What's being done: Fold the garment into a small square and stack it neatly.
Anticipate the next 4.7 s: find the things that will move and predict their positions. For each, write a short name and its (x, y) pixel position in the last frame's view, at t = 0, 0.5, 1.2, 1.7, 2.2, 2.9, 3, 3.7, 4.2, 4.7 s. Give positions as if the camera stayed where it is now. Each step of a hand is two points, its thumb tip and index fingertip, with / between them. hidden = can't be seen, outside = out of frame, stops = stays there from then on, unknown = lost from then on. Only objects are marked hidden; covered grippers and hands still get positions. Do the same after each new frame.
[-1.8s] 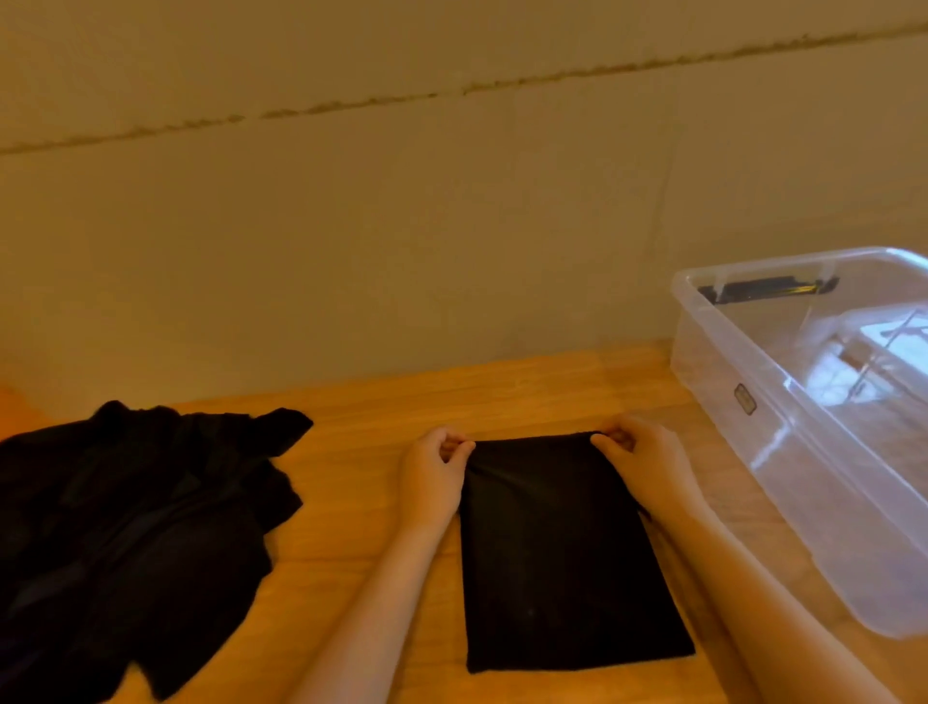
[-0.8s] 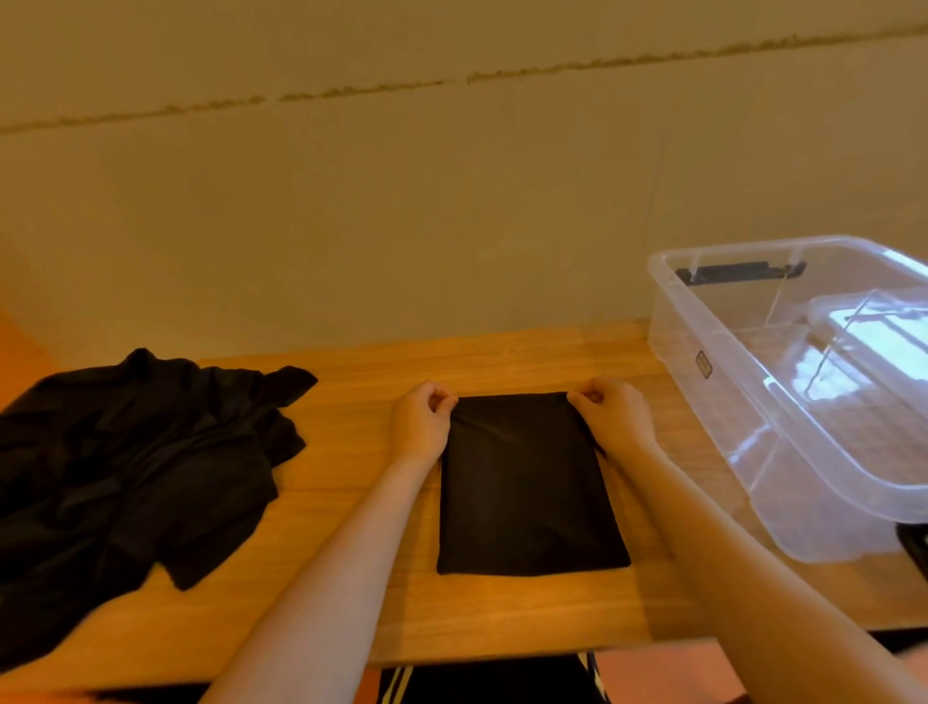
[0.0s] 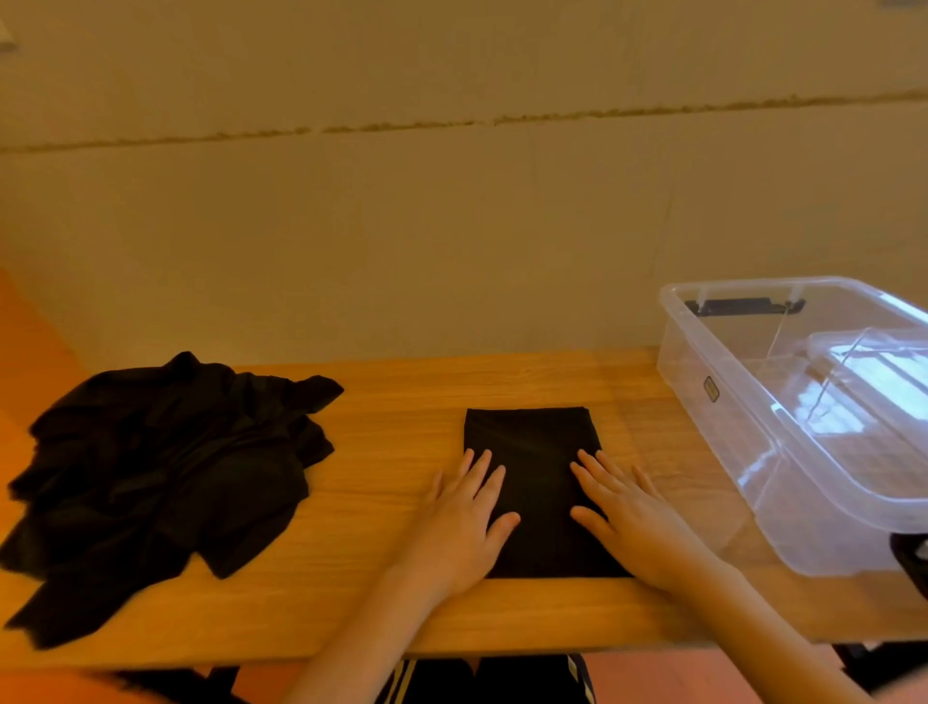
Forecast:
black garment: (539, 492) (537, 491) (545, 494) (537, 481) (541, 482) (570, 462) (598, 456) (654, 416) (645, 394) (643, 389)
left hand: (521, 506)/(509, 451) (519, 570)/(520, 494) (495, 456)/(504, 468) (481, 456)/(478, 444) (490, 440)/(489, 416) (494, 466)/(468, 431) stops
right hand: (589, 516)/(566, 451) (598, 571)/(561, 508) (603, 526)/(586, 505) (590, 447)/(584, 460) (582, 460)/(589, 425) (579, 459)/(611, 425) (592, 458)/(627, 415) (589, 433)/(600, 393) (584, 386)/(595, 354) (581, 373)/(604, 344)

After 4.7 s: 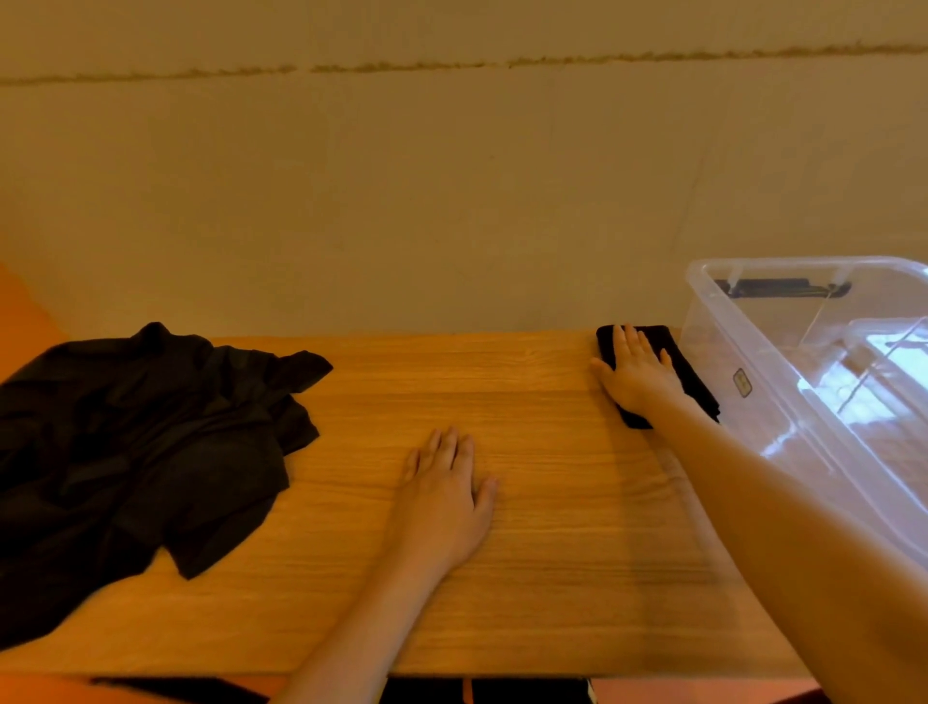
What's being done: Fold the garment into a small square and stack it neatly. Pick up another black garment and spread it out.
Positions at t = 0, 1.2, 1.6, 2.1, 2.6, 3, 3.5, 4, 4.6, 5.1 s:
black garment: (660, 376) hidden hidden (908, 423) stops
black T-shirt with white logo: hidden (180, 449) (173, 440) (119, 377) (192, 279) (299, 235) (435, 246) (398, 266) (483, 286) (466, 297)
left hand: (493, 464)/(468, 418) (65, 381)/(35, 361) (51, 349)/(60, 333) (90, 204)/(113, 229) outside outside outside outside (300, 49)/(324, 103) (183, 38)/(218, 111)
right hand: (594, 358)/(620, 325) (155, 355)/(188, 344) (162, 323)/(162, 343) (132, 150)/(130, 185) (229, 51)/(245, 97) outside/(314, 25) outside/(417, 21) (514, 13)/(471, 54) outside/(573, 19) (683, 13)/(647, 85)

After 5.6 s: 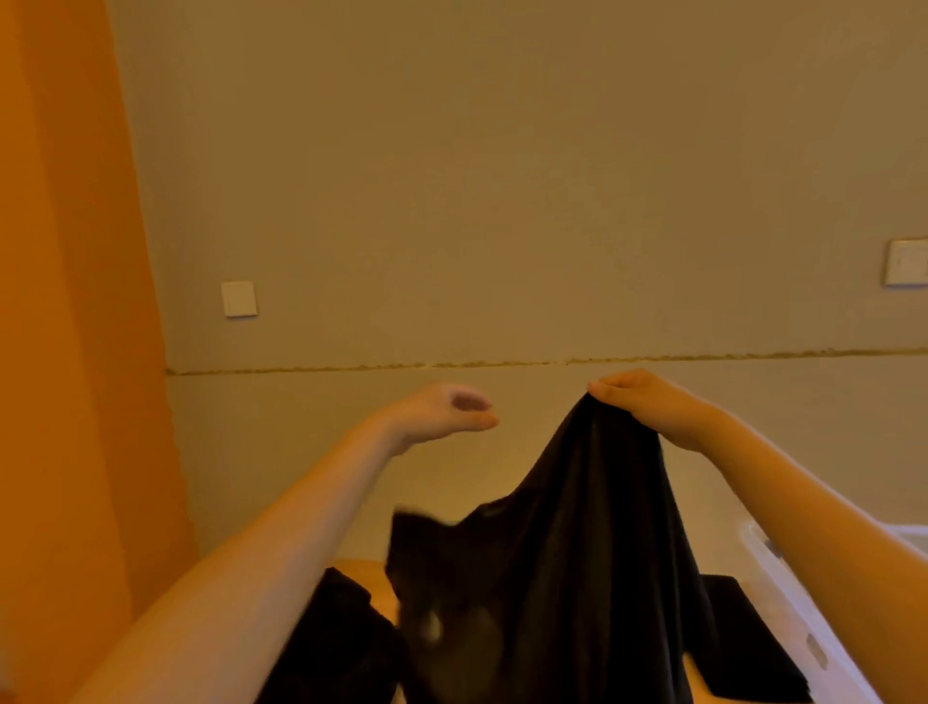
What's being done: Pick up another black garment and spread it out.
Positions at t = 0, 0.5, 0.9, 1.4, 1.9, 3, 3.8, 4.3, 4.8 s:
black T-shirt with white logo: (573, 573) (558, 555) (572, 579) (575, 599) (575, 589) (594, 438) (553, 423) (554, 404) (555, 369)
left hand: (501, 415)/(496, 409) (472, 395)/(486, 418) (525, 428)/(520, 411) (567, 450)/(570, 456) (561, 409)/(561, 418) (395, 250)/(403, 260) (375, 262)/(381, 267) (405, 271)/(403, 275) (362, 220)/(365, 221)
right hand: (582, 383)/(590, 418) (603, 445)/(597, 460) (578, 433)/(590, 456) (572, 490)/(565, 486) (547, 413)/(550, 437) (801, 255)/(795, 264) (767, 266)/(761, 271) (713, 259)/(708, 265) (800, 203)/(787, 207)

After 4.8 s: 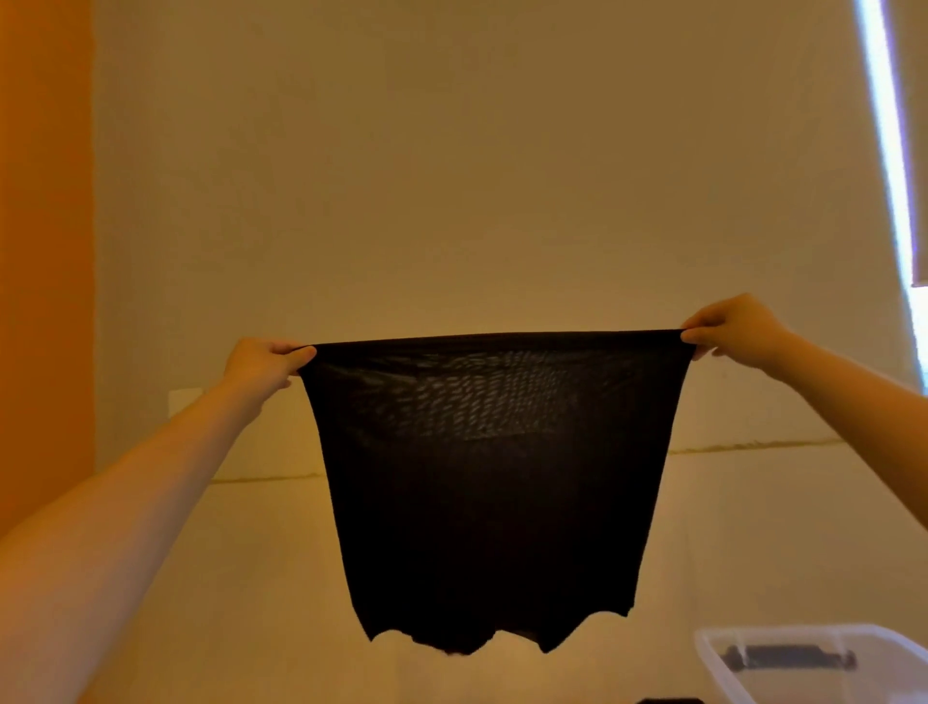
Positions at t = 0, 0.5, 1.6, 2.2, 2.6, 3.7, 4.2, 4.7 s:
black T-shirt with white logo: (496, 486) (512, 539) (502, 643) outside outside outside outside outside
left hand: (312, 349)/(316, 348) (330, 371)/(332, 373) (251, 586)/(269, 588) outside outside outside outside outside
right hand: (687, 335)/(678, 338) (679, 360)/(672, 364) (757, 591)/(729, 576) outside outside outside outside/(586, 680) outside

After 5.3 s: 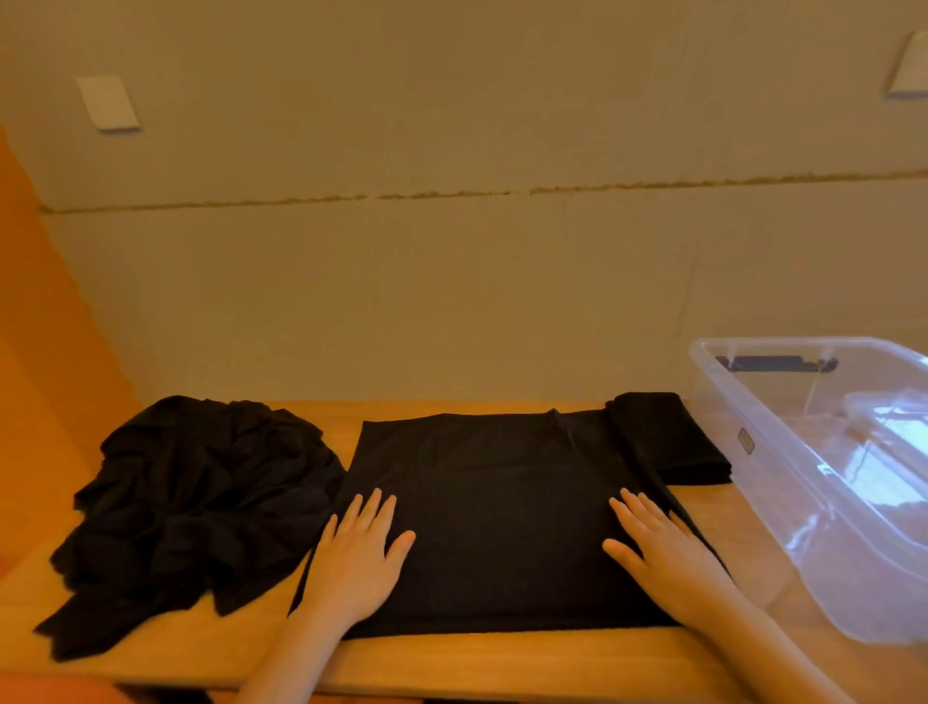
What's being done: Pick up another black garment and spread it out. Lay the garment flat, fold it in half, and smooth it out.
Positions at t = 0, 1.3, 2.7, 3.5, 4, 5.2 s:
black T-shirt with white logo: (500, 523) (501, 571) (488, 534) (487, 534) (496, 544) (504, 513)
left hand: (409, 522)/(389, 482) (407, 485)/(392, 453) (411, 450)/(394, 415) (365, 657)/(368, 551) (341, 665)/(333, 634) (238, 417)/(258, 423)
right hand: (613, 537)/(611, 485) (563, 474)/(580, 440) (526, 445)/(531, 408) (677, 653)/(632, 540) (679, 678)/(667, 575) (747, 415)/(723, 407)

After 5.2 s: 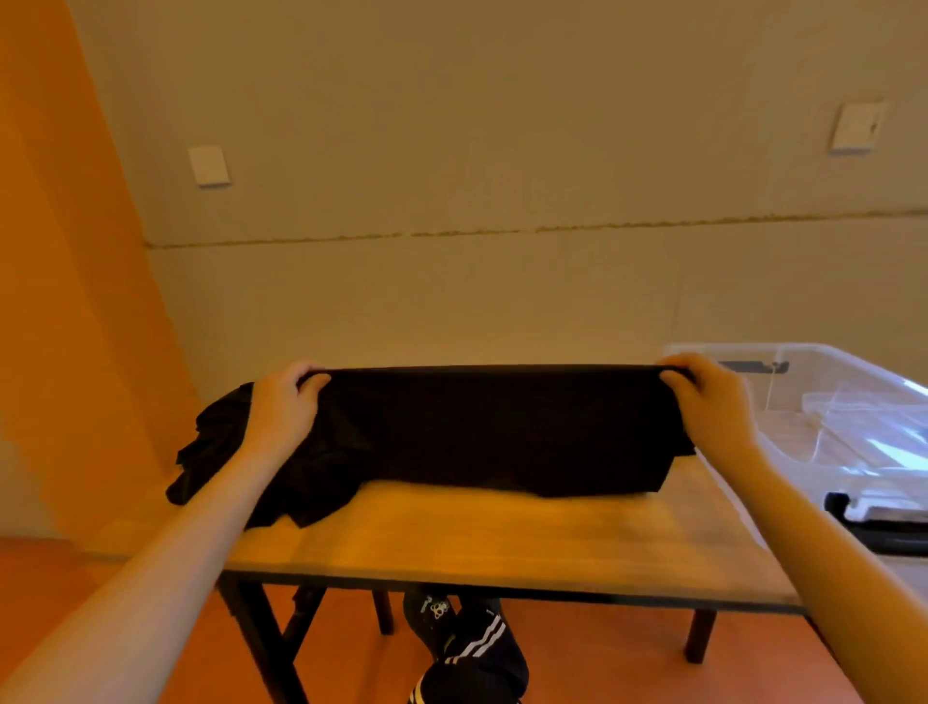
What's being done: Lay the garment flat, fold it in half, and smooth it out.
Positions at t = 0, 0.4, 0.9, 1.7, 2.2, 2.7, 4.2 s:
black T-shirt with white logo: (500, 430) (500, 384) (497, 369) (497, 450) (491, 469) (490, 486) (490, 486)
left hand: (323, 370)/(335, 376) (303, 286)/(316, 299) (288, 234)/(297, 238) (305, 290)/(316, 296) (384, 385)/(388, 397) (370, 439)/(357, 422) (432, 542)/(414, 489)
right hand: (668, 369)/(654, 366) (663, 266)/(662, 267) (691, 235)/(686, 235) (663, 289)/(655, 293) (592, 386)/(592, 393) (532, 456)/(541, 429) (639, 544)/(623, 490)

